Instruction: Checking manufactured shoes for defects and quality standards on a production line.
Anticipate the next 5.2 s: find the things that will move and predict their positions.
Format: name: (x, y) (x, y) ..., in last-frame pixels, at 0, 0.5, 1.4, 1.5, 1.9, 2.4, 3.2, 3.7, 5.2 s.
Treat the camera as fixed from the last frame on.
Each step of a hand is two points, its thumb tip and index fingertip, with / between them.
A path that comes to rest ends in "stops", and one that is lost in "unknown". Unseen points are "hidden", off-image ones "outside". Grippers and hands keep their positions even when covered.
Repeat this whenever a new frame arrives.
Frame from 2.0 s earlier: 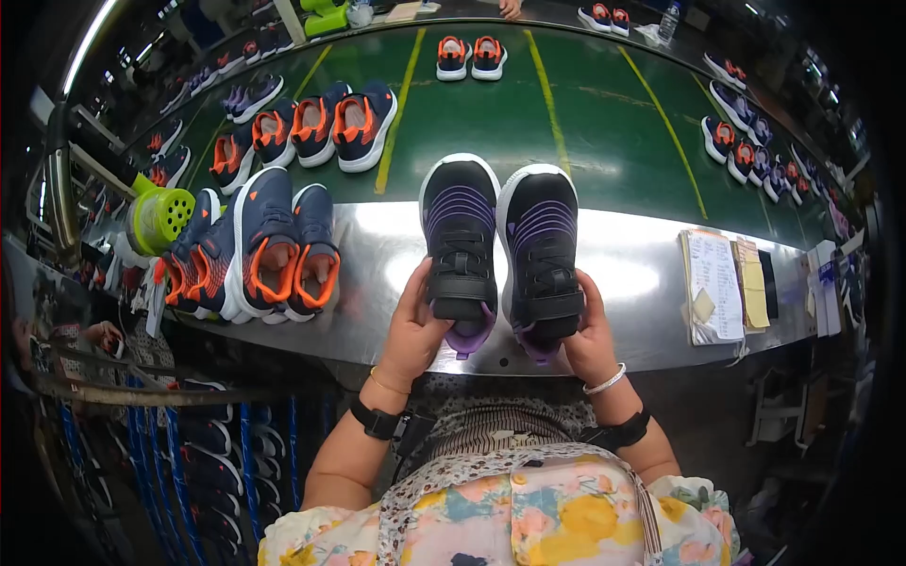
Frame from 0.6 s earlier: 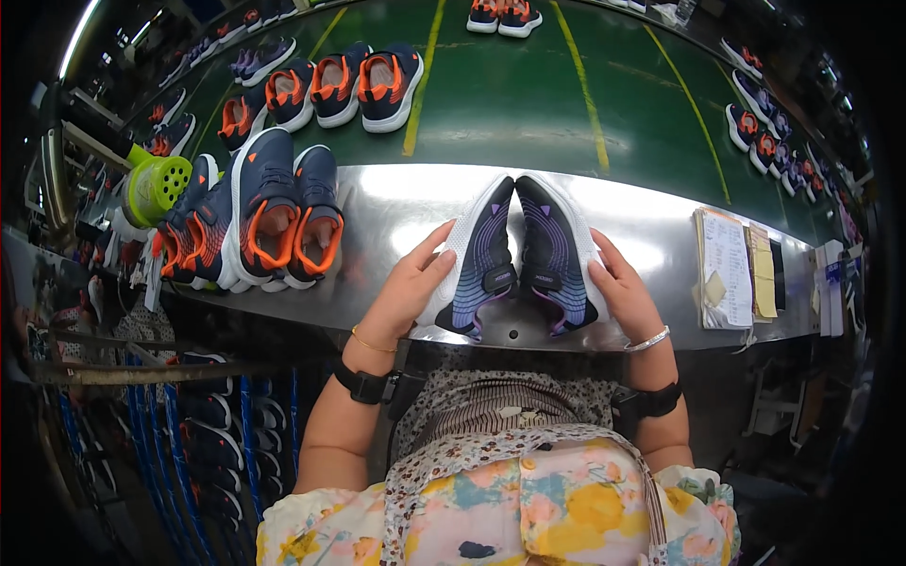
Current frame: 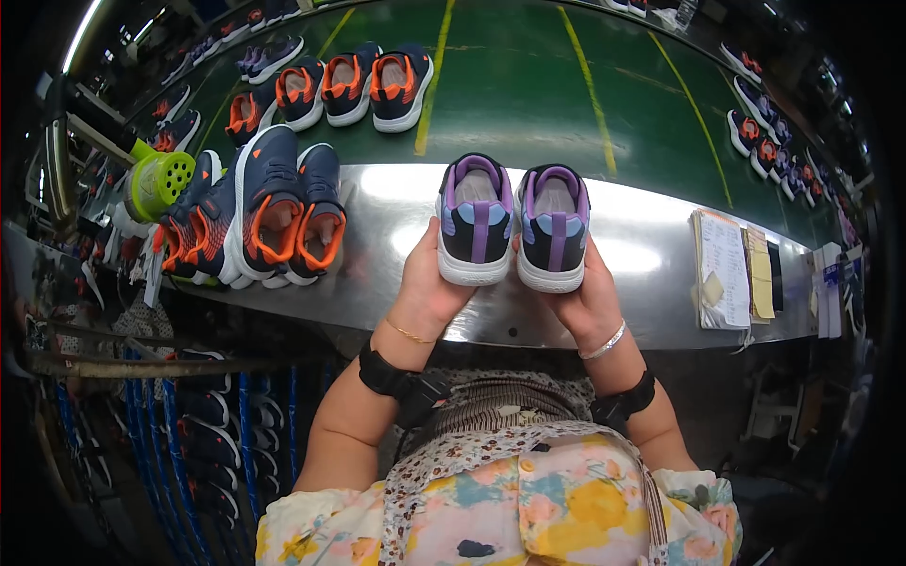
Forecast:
black and purple sneaker: (474, 219) (481, 216) (537, 243) (553, 224) (553, 217) (612, 129) (688, 119) stops
black and purple sneaker: (553, 226) (553, 222) (575, 189) (600, 166) (603, 157) (652, 136) (721, 129) stops
navy and orange sneaker: (401, 88) (401, 88) (401, 88) (401, 88) (401, 88) (401, 88) (358, 46) (352, 63) (521, 235)
navy and orange sneaker: (348, 86) (348, 86) (348, 86) (348, 86) (348, 86) (348, 86) (348, 86) (313, 73) (435, 230)
left hand: (444, 213)/(481, 204) (447, 213)/(475, 198) (412, 262)/(414, 246) (397, 262)/(402, 248) (374, 277)/(379, 269) (365, 283)/(369, 276) (370, 286)/(372, 283) (365, 290)/(367, 290) (424, 265)/(443, 249)
right hand: (580, 226)/(543, 216) (578, 221)/(545, 211) (627, 249)/(590, 206) (665, 240)/(618, 196) (669, 226)/(607, 189) (656, 165)/(668, 139) (414, 127)/(403, 96) (382, 120)/(409, 114) (553, 288)/(549, 252)

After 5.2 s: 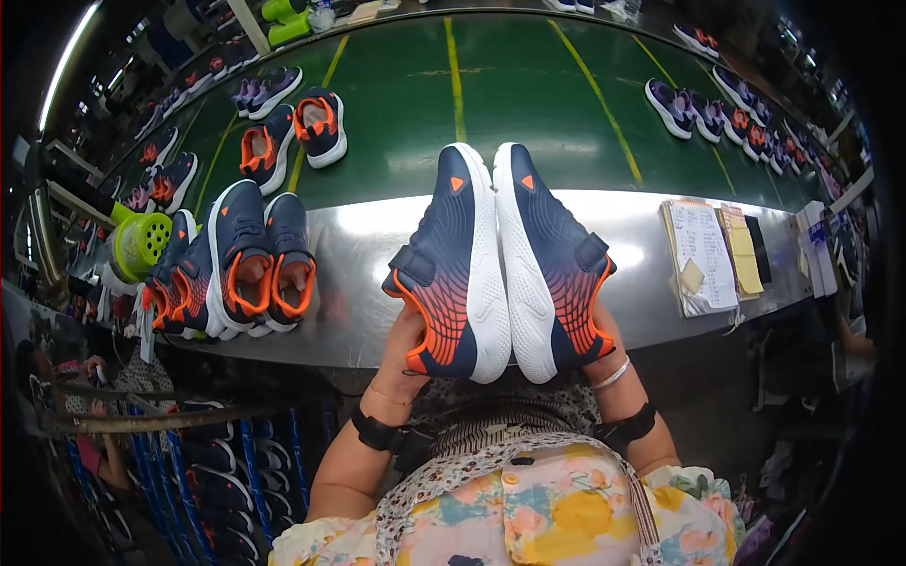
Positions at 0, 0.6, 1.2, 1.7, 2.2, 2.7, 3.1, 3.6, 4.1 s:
navy and orange sneaker: (552, 262) (556, 258) (555, 246) (553, 233) (548, 234) (546, 262) (532, 327) (523, 323) (562, 239)
navy and orange sneaker: (453, 265) (452, 265) (445, 248) (440, 236) (432, 238) (419, 273) (408, 242) stops
left hand: (434, 298)/(451, 279) (421, 299)/(451, 285) (430, 326)/(422, 272) (437, 332)/(417, 285) (424, 329)/(412, 284) (389, 295)/(376, 249) (461, 347)/(449, 270) (441, 333)/(437, 274) (404, 310)/(364, 260)
right hand: (569, 304)/(559, 268) (570, 298)/(547, 284) (572, 323)/(570, 272) (547, 329)/(580, 284) (551, 325)/(574, 288) (597, 319)/(600, 267) (608, 354)/(597, 311) (602, 354)/(589, 310) (588, 293)/(582, 254)

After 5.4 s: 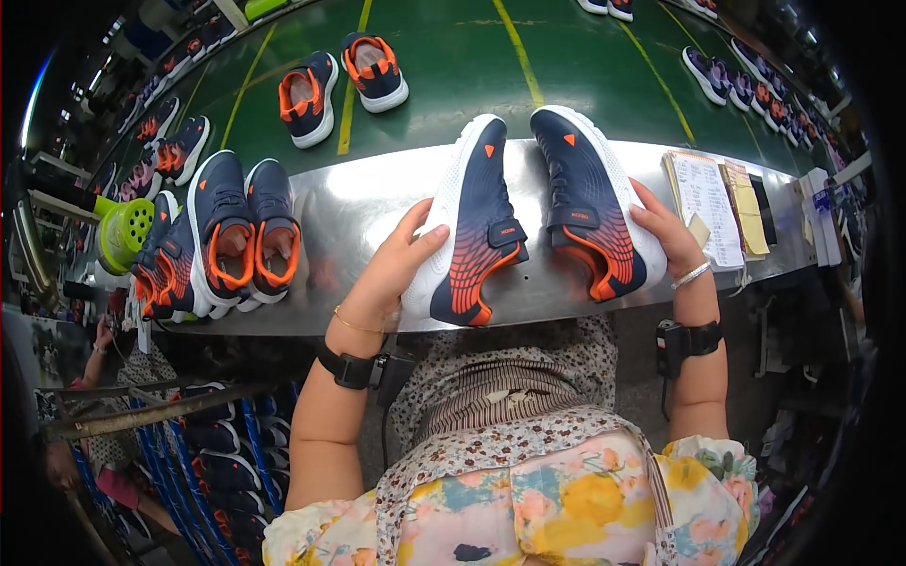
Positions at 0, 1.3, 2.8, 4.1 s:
navy and orange sneaker: (597, 202) (553, 192) (690, 89) (726, 79)
navy and orange sneaker: (469, 226) (486, 203) (652, 60) (688, 61)
left hand: (440, 226)/(433, 207) (454, 234)/(455, 197) (410, 286)/(408, 279) (395, 283)/(388, 270)
right hand: (633, 206)/(618, 181) (583, 252)/(582, 200) (694, 96)/(701, 68) (633, 260)/(643, 248)

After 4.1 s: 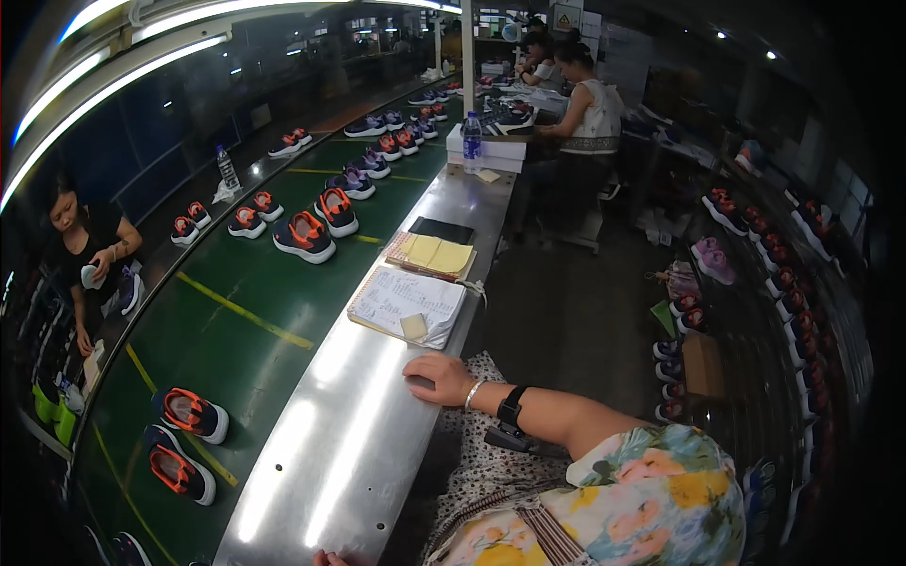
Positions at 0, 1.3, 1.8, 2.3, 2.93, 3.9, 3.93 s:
left hand: (332, 556)/(323, 554) (330, 559)/(324, 556) (331, 562)/(323, 560) (338, 565)/(328, 565) outside (168, 481)/(148, 491) (169, 482)/(149, 492)
right hand: (414, 386)/(410, 374) (410, 372)/(421, 374) (410, 376)/(423, 378) (416, 378)/(429, 380) stops

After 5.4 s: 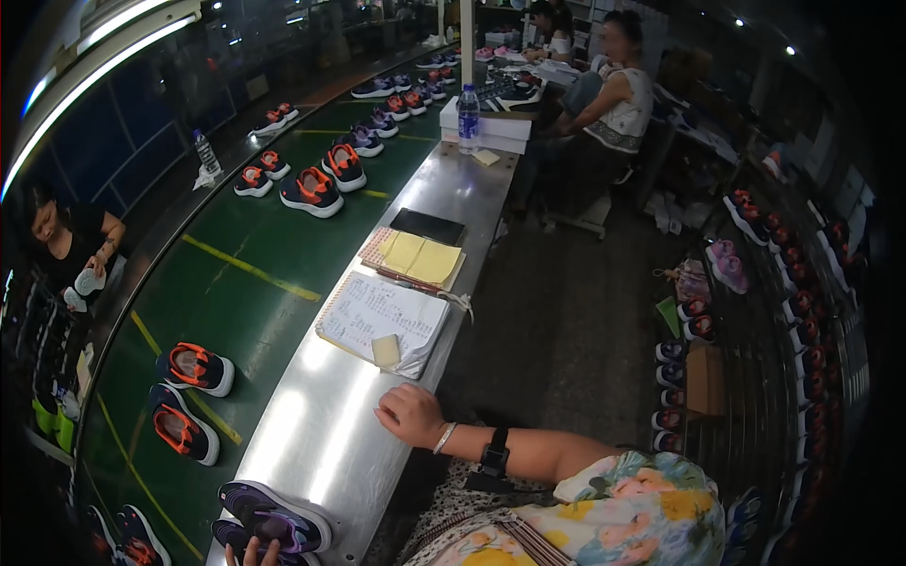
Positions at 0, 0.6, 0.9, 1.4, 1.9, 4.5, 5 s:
pair of navy and orange sneakers: (190, 396) (190, 396) (186, 391) (198, 410) (283, 466) (299, 468) (299, 468)
pair of black and purple sneakers: (272, 526) (259, 531) (255, 559) (255, 549) (259, 556) stops
left hand: outside/(276, 565) (327, 551)/(292, 540) outside outside outside outside outside
right hand: (380, 409)/(388, 409) (276, 433)/(254, 411) (212, 382)/(203, 374) (203, 462)/(204, 430) (339, 528)/(307, 495) (367, 425)/(371, 421) (367, 425)/(372, 420)

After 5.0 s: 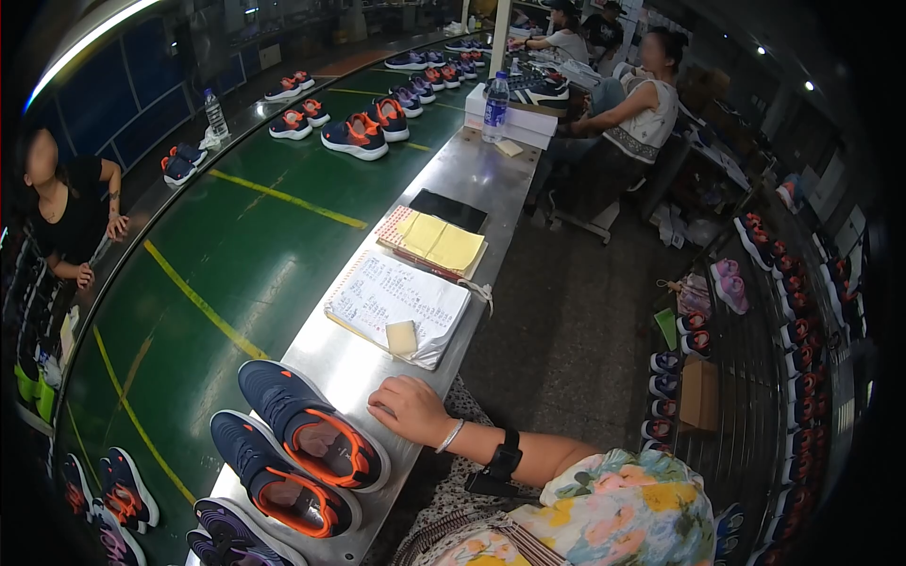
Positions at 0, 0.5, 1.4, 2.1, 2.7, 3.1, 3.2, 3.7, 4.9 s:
pair of black and purple sneakers: (238, 539) (240, 540) (239, 541) (239, 544) (242, 561) hidden hidden hidden hidden

